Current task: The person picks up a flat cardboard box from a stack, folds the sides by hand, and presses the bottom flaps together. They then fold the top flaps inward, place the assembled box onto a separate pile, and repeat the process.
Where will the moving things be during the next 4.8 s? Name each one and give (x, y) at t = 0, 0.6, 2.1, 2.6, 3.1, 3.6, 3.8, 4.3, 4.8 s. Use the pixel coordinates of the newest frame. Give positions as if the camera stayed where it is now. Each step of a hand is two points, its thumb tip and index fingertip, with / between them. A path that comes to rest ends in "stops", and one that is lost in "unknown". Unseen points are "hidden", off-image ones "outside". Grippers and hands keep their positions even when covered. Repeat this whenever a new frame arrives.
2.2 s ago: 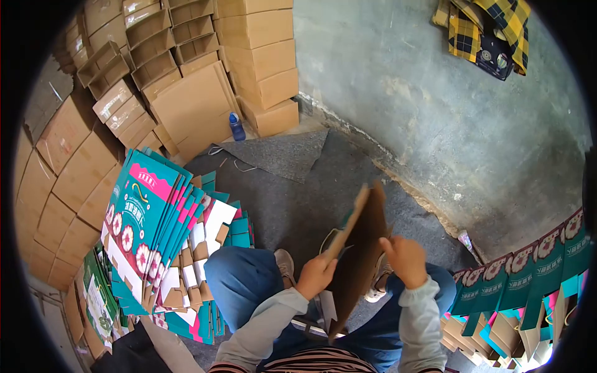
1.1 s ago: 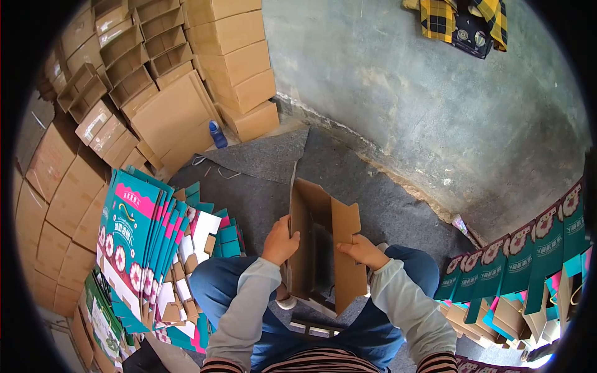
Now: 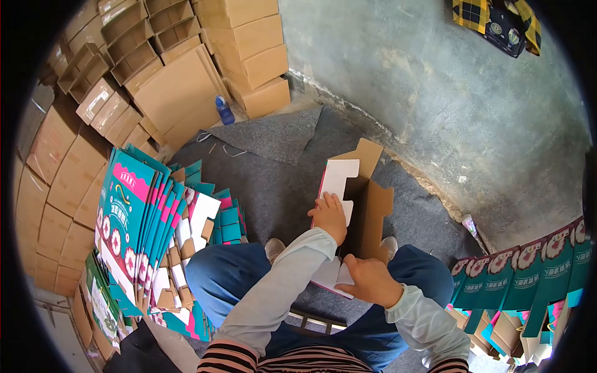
teal and pink printed cardboard box: (351, 219) (353, 224) (343, 229) (331, 221) (327, 219) (326, 224) (326, 225) (329, 227) (336, 242)
left hand: (336, 223)/(331, 194) (336, 237)/(333, 211) (331, 274)/(334, 260) (319, 260)/(314, 247) (313, 254)/(303, 233) (323, 266)/(317, 245) (323, 266)/(318, 246) (286, 254)/(274, 240) (272, 238)/(292, 241)
right hand: (342, 285)/(350, 272) (343, 277)/(350, 269) (388, 205)/(397, 192) (395, 222)/(395, 206) (366, 217)/(367, 197) (362, 246)/(353, 219) (363, 246)/(353, 220) (375, 209)/(379, 194) (382, 193)/(373, 206)

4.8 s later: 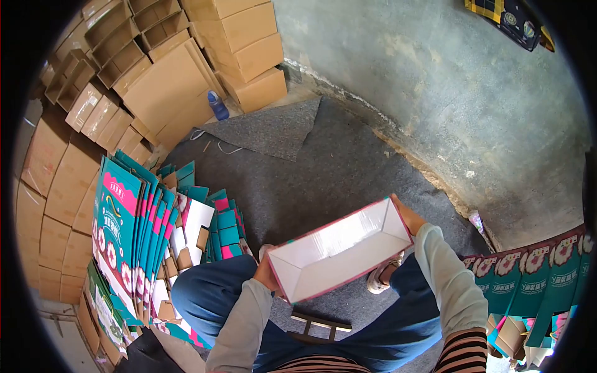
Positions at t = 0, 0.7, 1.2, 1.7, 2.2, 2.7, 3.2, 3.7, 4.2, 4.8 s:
teal and pink printed cardboard box: (340, 249) (344, 249) (337, 243) (336, 237) (338, 247) (335, 243) (335, 239) (334, 230) stops
left hand: (271, 246)/(292, 248) (265, 250)/(277, 241) (274, 233)/(277, 226) (277, 222)/(278, 218) (271, 229)/(273, 226) (268, 227)/(269, 224) (272, 228)/(271, 226) (283, 229)/(277, 224) (302, 241)/(294, 231) (302, 244)/(294, 236)
right hand: (389, 196)/(379, 208) (408, 213)/(400, 210) (387, 217)/(386, 218) (384, 214)/(390, 213) (383, 247)/(385, 240) (379, 209)/(373, 215) (367, 227)/(366, 218) (352, 219)/(343, 201) (357, 223)/(349, 210) (373, 230)/(374, 229)

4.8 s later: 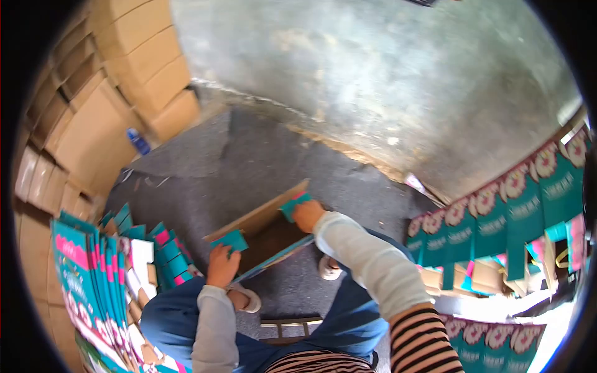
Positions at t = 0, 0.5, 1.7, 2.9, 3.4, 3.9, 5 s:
left hand: (236, 253)/(229, 248) (233, 250)/(230, 250) (226, 249)/(216, 256) (229, 261)/(222, 256) (238, 268)/(238, 254) stops
right hand: (300, 221)/(302, 220) (310, 215)/(307, 212) (285, 212)/(290, 196) (292, 228)/(284, 206) (291, 227)/(283, 206) (291, 227)/(283, 206) (307, 224)/(318, 203)

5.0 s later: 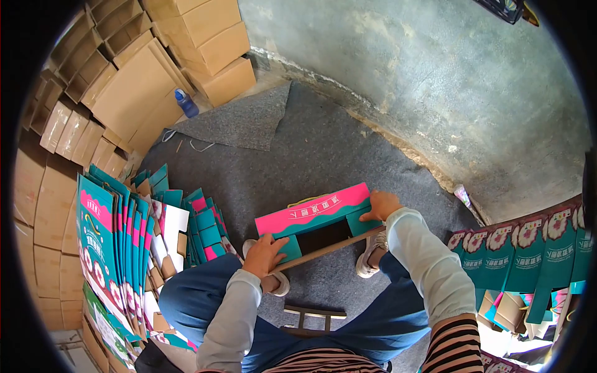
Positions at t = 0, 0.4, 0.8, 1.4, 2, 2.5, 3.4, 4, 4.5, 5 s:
teal and pink printed cardboard box: (319, 226) (318, 227) (319, 227) (319, 226) (378, 180) (435, 216) (444, 223) (437, 229) (442, 230) (450, 236)
left hand: (284, 257)/(287, 240) (283, 257)/(287, 240) (280, 252)/(279, 240) (263, 232)/(264, 237) (312, 180)/(301, 173) (419, 215)/(410, 194) (374, 222)/(370, 214) (347, 269)/(344, 255) (334, 276)/(339, 259) (340, 279)/(342, 265)
right hand: (361, 220)/(375, 199) (360, 222)/(374, 201) (365, 215)/(376, 202) (361, 202)/(369, 203) (414, 163)/(413, 158) (453, 260)/(460, 253) (397, 226)/(404, 212) (400, 232)/(403, 217) (404, 232)/(406, 220) (415, 237)/(418, 224)

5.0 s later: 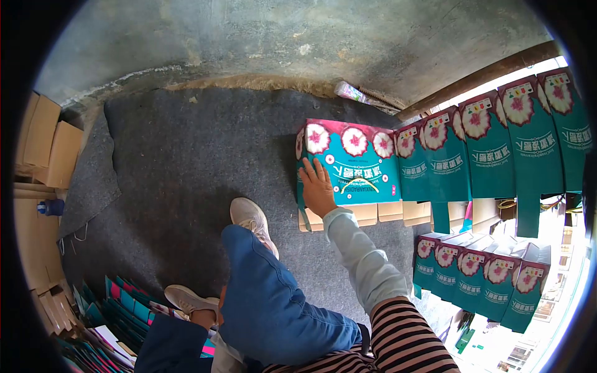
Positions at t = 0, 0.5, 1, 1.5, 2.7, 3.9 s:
teal and pink printed cardboard box: (350, 170) (370, 167) (370, 162) (384, 158) stops
teal and pink printed cardboard box: hidden hidden hidden hidden outside (187, 352)
left hand: (245, 296)/(238, 279) (247, 298)/(237, 282) outside/(160, 365) unknown
right hand: (308, 185)/(303, 169) (341, 177)/(335, 161) (349, 182)/(344, 163) (307, 232)/(296, 211) (165, 367)/(154, 351) (183, 320)/(193, 294)

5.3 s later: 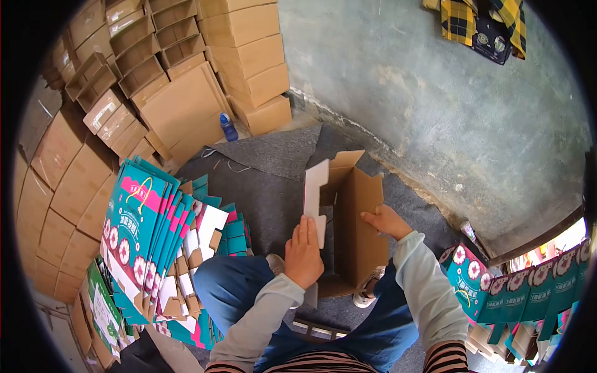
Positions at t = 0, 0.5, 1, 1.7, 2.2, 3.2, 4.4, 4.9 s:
teal and pink printed cardboard box: (343, 227) (353, 214) (347, 218) (349, 217) (348, 224) (332, 240) stops
left hand: (313, 250)/(310, 220) (332, 234)/(329, 207) (335, 233)/(330, 204) (341, 252)/(330, 230) (347, 263)/(347, 249) (318, 282)/(314, 264) (333, 281)/(324, 261) (299, 266)/(282, 250)
right hand: (362, 215)/(370, 224) (354, 227)/(367, 227) (348, 286)/(348, 283) (350, 226)/(360, 214) (362, 185)/(365, 179) (396, 227)/(392, 229) (368, 261)/(357, 238) (380, 214)/(381, 210)

